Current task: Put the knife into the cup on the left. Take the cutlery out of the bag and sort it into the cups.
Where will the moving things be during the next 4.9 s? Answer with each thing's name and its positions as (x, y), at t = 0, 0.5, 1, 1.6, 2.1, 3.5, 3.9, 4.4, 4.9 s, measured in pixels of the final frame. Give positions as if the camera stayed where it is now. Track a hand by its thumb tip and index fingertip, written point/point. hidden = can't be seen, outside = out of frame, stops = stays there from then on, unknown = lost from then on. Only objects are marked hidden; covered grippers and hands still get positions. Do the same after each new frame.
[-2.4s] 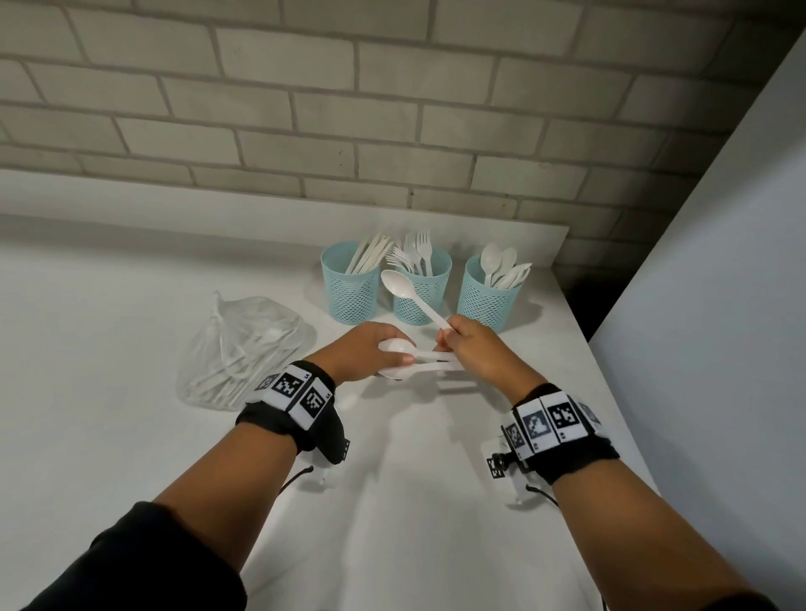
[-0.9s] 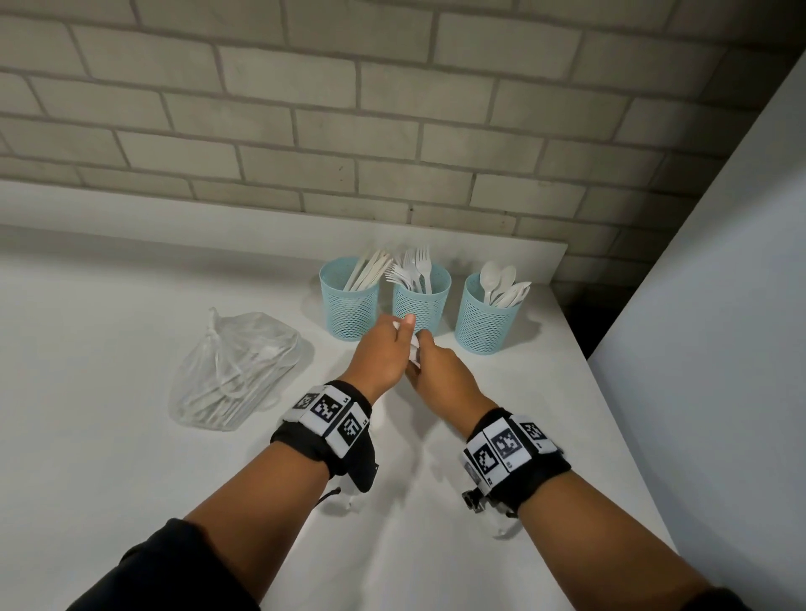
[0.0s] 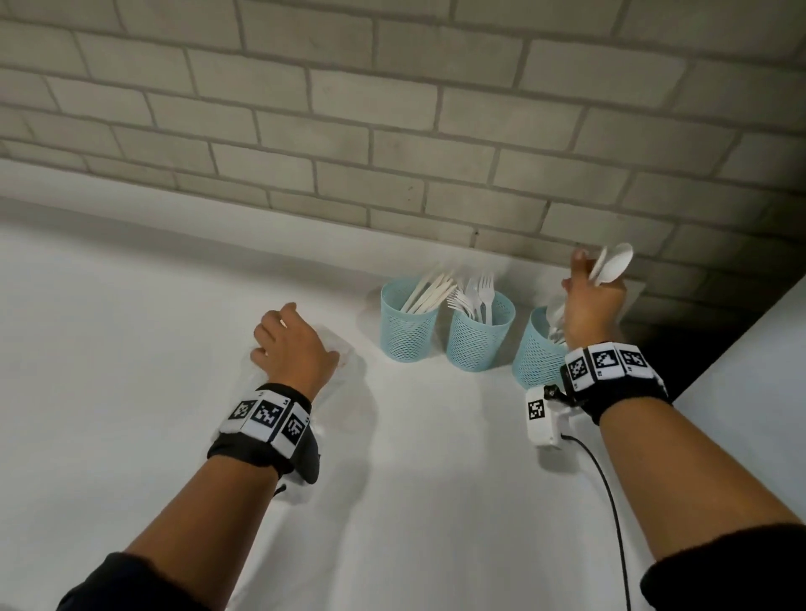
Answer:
clear plastic cutlery bag: (306, 365) (310, 371) (331, 356) (470, 453) (482, 463) (467, 440) (466, 431) (476, 434) (461, 444)
left hand: (335, 350)/(287, 307) (307, 354)/(268, 352) (335, 316)/(318, 333) (480, 406)/(477, 393) (488, 405)/(473, 390) (461, 379)/(458, 381) (462, 358)/(458, 367) (423, 277)/(432, 297) (469, 397)/(441, 375)
right hand: (579, 251)/(576, 261) (570, 278)/(591, 250) (446, 261)/(454, 231) (463, 399)/(461, 383) (466, 381)/(464, 381) (489, 379)/(486, 377) (511, 349)/(510, 358) (572, 330)/(554, 313) (471, 377)/(476, 369)

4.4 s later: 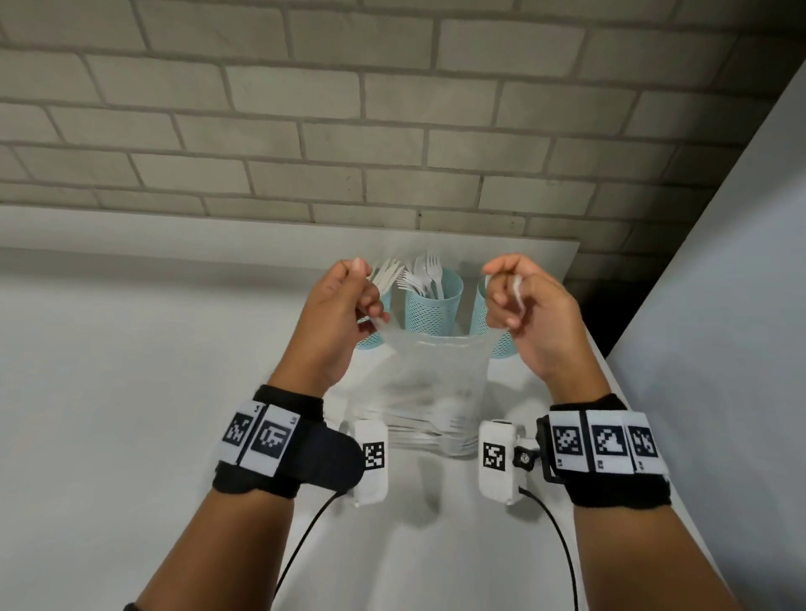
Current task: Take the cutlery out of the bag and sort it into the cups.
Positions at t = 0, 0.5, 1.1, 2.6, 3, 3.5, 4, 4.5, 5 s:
left hand: (362, 259)/(372, 277) (424, 367)/(396, 352) (373, 335)/(384, 339) (349, 342)/(362, 344) (349, 342)/(363, 357) (372, 376)/(342, 350) (360, 392)/(365, 374) (390, 376)/(391, 370) (351, 388)/(364, 368)
right hand: (505, 289)/(487, 276) (423, 348)/(428, 340) (455, 349)/(466, 362) (474, 368)/(468, 356) (491, 368)/(486, 367) (465, 373)/(481, 370) (487, 397)/(472, 379) (455, 364)/(457, 353) (474, 360)/(468, 359)

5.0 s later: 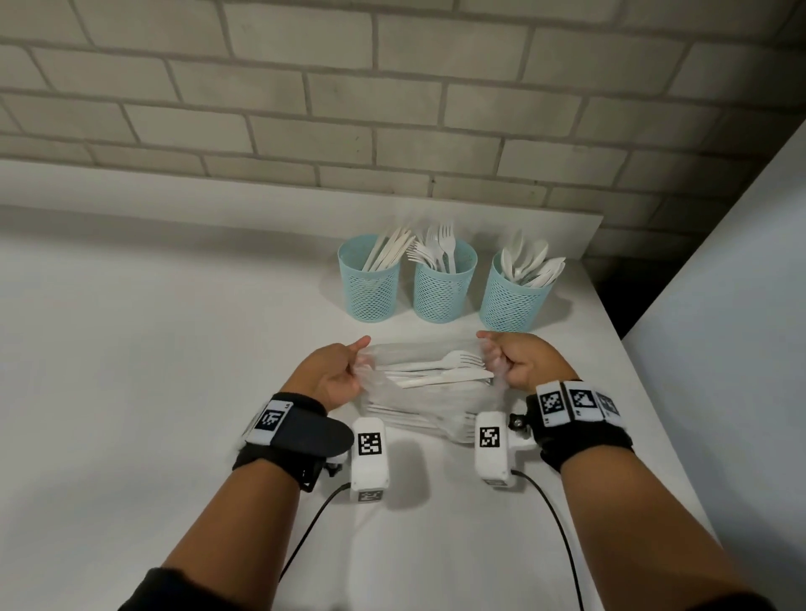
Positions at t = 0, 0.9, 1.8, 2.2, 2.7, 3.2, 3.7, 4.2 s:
clear plastic cutlery bag: (428, 387) (434, 377) (442, 381) (462, 385) (462, 390) (464, 402) stops
left hand: (356, 362)/(370, 342) (357, 358)/(367, 355) (386, 347)/(380, 326) (432, 356)/(430, 366) (445, 393)/(432, 376) (460, 389)/(442, 364) (452, 386)/(446, 359) (471, 331)/(476, 344)
right hand: (485, 338)/(479, 337) (508, 360)/(508, 358) (496, 344)/(501, 339) (504, 336)/(504, 334) (493, 339)/(493, 332) (497, 350)/(496, 339) (511, 368)/(505, 351) (516, 363)/(506, 349)

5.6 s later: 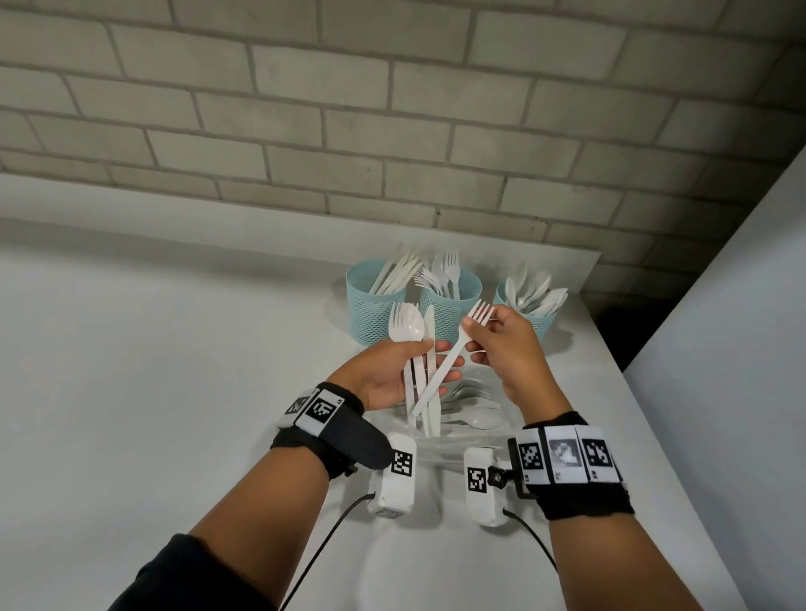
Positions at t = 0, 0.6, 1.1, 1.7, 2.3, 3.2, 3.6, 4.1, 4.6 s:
white plastic knife: (432, 368) hidden hidden (434, 355) (434, 353) (433, 350) (435, 352) (440, 353) (430, 238)
pair of white plastic forks: (450, 359) (443, 368) (449, 344) (474, 254) (458, 284) hidden hidden hidden hidden
white plastic fork: (405, 365) (408, 370) (410, 366) (411, 354) (409, 354) (475, 250) hidden hidden hidden
white plastic spoon: (418, 363) (424, 367) (426, 365) (423, 354) (422, 352) (423, 346) (422, 346) (425, 345) (377, 350)
left hand: (431, 343)/(453, 349) (444, 364)/(466, 360) (438, 345)/(462, 348) (436, 337)/(453, 332) (435, 347)/(452, 331) (435, 337)/(450, 329) (437, 333)/(456, 329) (442, 326)/(461, 328) (398, 323)/(405, 321)
right hand: (466, 317)/(467, 313) (446, 315)/(442, 303) (455, 297)/(450, 286) (507, 218)/(509, 214) (464, 257)/(461, 244) (511, 209)/(506, 208) (466, 263)/(469, 238) (428, 306)/(419, 288) (452, 196)/(457, 183)

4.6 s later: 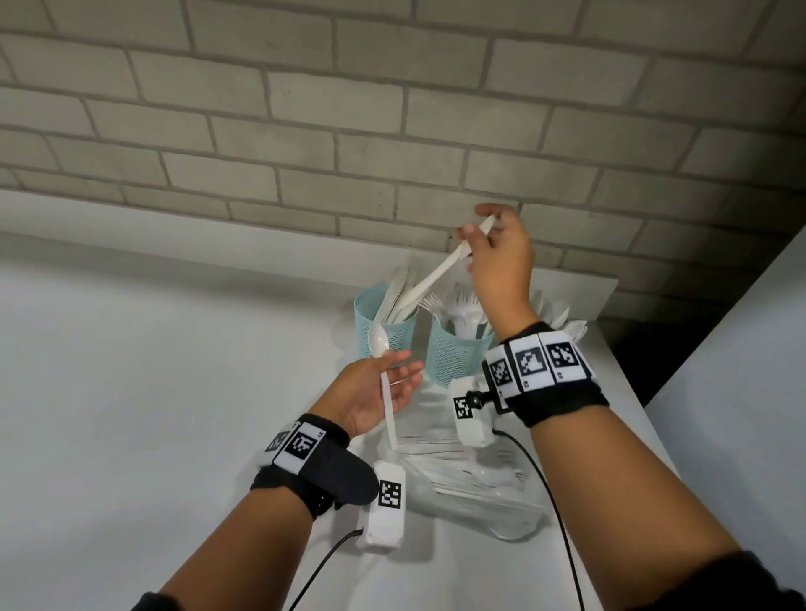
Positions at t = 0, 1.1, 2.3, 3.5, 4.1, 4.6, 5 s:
clear plastic cutlery bag: (466, 484) (466, 484) (480, 475) (469, 456) (468, 463) stops
white plastic spoon: (385, 383) (581, 299) hidden hidden hidden hidden hidden
bunch of white plastic forks: hidden hidden hidden (458, 397) (463, 386) (468, 382) (473, 357)
white plastic spoon: hidden hidden hidden (444, 395) (440, 381) (437, 383) (435, 375)
left hand: (408, 355)/(415, 353) (481, 443)/(462, 453) (482, 474)/(453, 430) (468, 387)/(476, 400) (462, 366)/(481, 366) (463, 365)/(474, 365) (462, 350)/(468, 344)
right hand: (468, 225)/(473, 212) (631, 243)/(630, 243) (511, 399)/(505, 410) (510, 368)/(502, 373) (466, 345)/(463, 338) (477, 342)/(473, 333) (465, 331)/(455, 322)

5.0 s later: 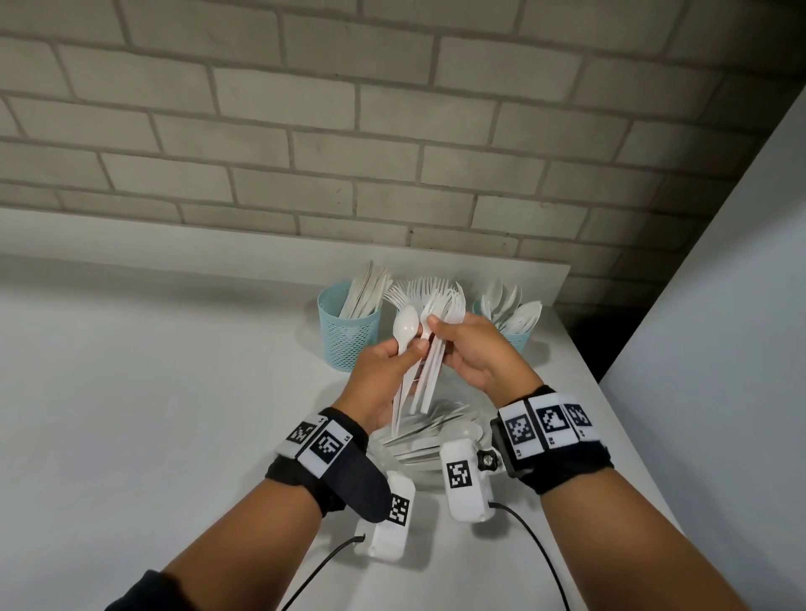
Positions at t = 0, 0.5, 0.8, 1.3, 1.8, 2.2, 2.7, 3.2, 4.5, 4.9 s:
bunch of white plastic forks: (437, 345) (471, 253) (441, 290) (434, 303) (438, 304) hidden hidden hidden hidden hidden
white plastic spoon: (401, 365) (386, 351) (390, 349) (394, 352) (396, 352) (423, 353) (517, 309) hidden hidden hidden
left hand: (425, 339)/(430, 333) (401, 317)/(417, 325) (383, 308)/(418, 330) (394, 332)/(403, 328) (396, 333)/(404, 330) (423, 335)/(432, 332) (444, 454)/(437, 402) (446, 463)/(423, 407) (435, 400)/(432, 398) (435, 393)/(441, 386)
right hand: (428, 321)/(418, 313) (474, 232)/(475, 222) (428, 281)/(437, 265) (430, 285)/(422, 271) (435, 294)/(425, 280) (415, 303)/(407, 294) (535, 278)/(530, 272) (457, 374)/(439, 382) (475, 399)/(454, 397) (466, 384)/(448, 349)

